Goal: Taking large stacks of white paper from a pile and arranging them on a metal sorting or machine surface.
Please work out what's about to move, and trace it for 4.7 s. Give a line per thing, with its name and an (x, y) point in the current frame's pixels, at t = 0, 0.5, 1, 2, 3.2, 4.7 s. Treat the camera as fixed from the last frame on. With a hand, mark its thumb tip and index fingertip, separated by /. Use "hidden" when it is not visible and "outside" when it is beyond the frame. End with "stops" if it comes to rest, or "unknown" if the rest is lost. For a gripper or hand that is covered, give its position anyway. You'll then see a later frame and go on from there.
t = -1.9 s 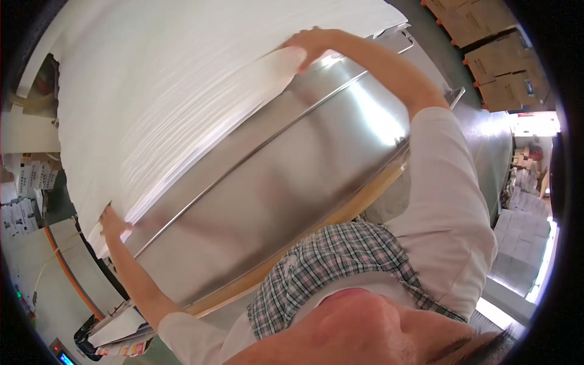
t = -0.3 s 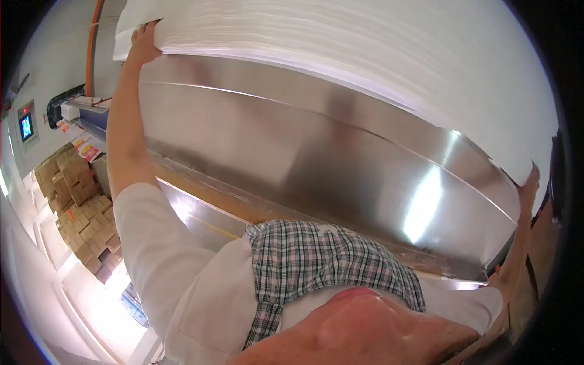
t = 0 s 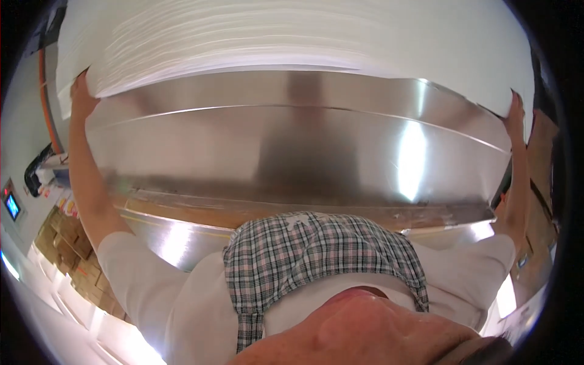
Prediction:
long stack of white paper: (306, 47) (315, 48) (304, 64) (282, 116) (171, 136) (156, 142)
left hand: (97, 93)/(88, 68) (96, 86)/(86, 70) (57, 128)/(42, 121) (109, 131)/(117, 120) (155, 153)/(145, 139) (86, 149)/(86, 146)
right hand: (501, 109)/(512, 89) (515, 116)/(522, 103) unknown

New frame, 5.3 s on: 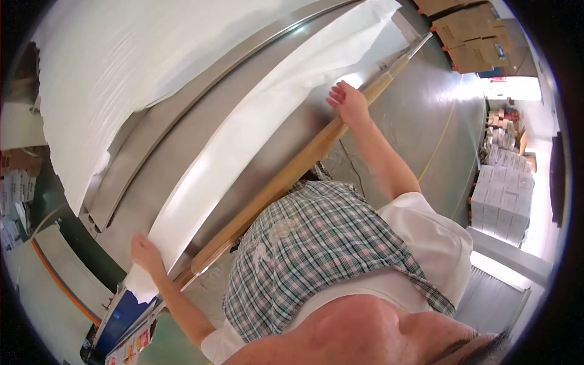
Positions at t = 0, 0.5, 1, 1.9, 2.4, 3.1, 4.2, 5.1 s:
long stack of white paper: (245, 132) (278, 86) (309, 63) (299, 70) (295, 61) (304, 66) (318, 50) (312, 40)
left hand: (140, 235)/(143, 240) (155, 218)/(147, 219) (151, 221)/(148, 225) (163, 234)/(154, 238) (152, 218)/(143, 223) (353, 28)/(345, 25) (376, 12)/(369, 5) outside
right hand: (336, 83)/(331, 83) (370, 40)/(363, 40) (395, 8)/(395, 6) (362, 2)/outside (376, 20)/(373, 17) (387, 20)/(384, 16) (386, 18)/(381, 15) (387, 3)/(385, 2)

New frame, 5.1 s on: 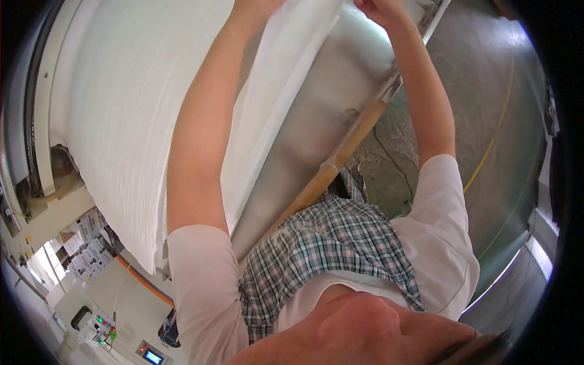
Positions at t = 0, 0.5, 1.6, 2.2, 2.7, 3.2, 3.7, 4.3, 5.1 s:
long stack of white paper: (263, 109) (278, 119) (252, 200) (270, 198) (244, 228) (234, 249) (235, 262) (236, 262) (238, 243)
left hand: outside (326, 19)/(315, 15) (197, 252)/(199, 252) (212, 241)/(204, 227) (226, 227)/(223, 210) (193, 263)/(200, 263) (193, 292)/(195, 292) (191, 292)/(192, 289) (178, 309)/(174, 306)
right hand: outside outside outside (295, 51)/(297, 49) (222, 215)/(220, 199) (261, 189)/(253, 169) (297, 153)/(283, 136) (304, 150)/(289, 133) (239, 229)/(236, 206)

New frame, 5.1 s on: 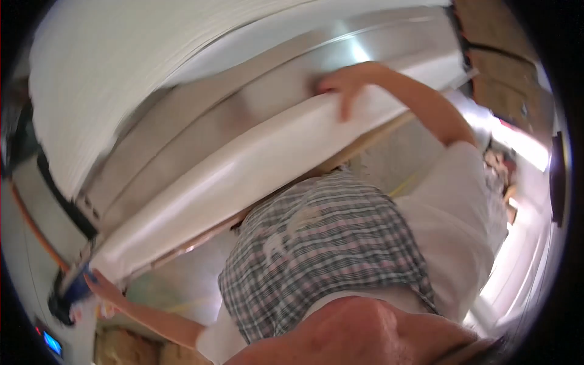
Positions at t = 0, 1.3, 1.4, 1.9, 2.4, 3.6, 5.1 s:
long stack of white paper: (265, 160) (366, 96) (368, 99) (370, 107) (327, 128) (304, 114) (98, 283)
left hand: (98, 275)/(90, 270) (199, 147)/(186, 143) (260, 96)/(253, 88) (402, 61)/(390, 62) (343, 68)/(329, 62) (248, 140)/(224, 137) (123, 222)/(124, 223)
right hand: (350, 123)/(327, 101) (438, 37)/(435, 36) (423, 45)/(419, 45) (411, 53)/(410, 56) (440, 39)/(436, 44) (433, 31)/(426, 38) (164, 190)/(166, 184)

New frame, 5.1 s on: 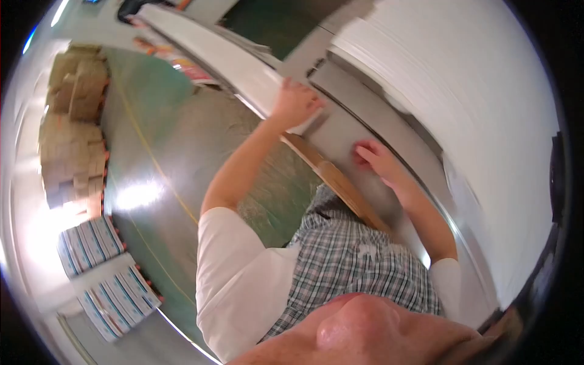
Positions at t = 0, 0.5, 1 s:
left hand: (319, 102)/(312, 100) (331, 43)/(330, 47) (343, 11)/(347, 14)
right hand: (361, 149)/(358, 146) (450, 219)/(434, 214) (462, 206)/(447, 205)

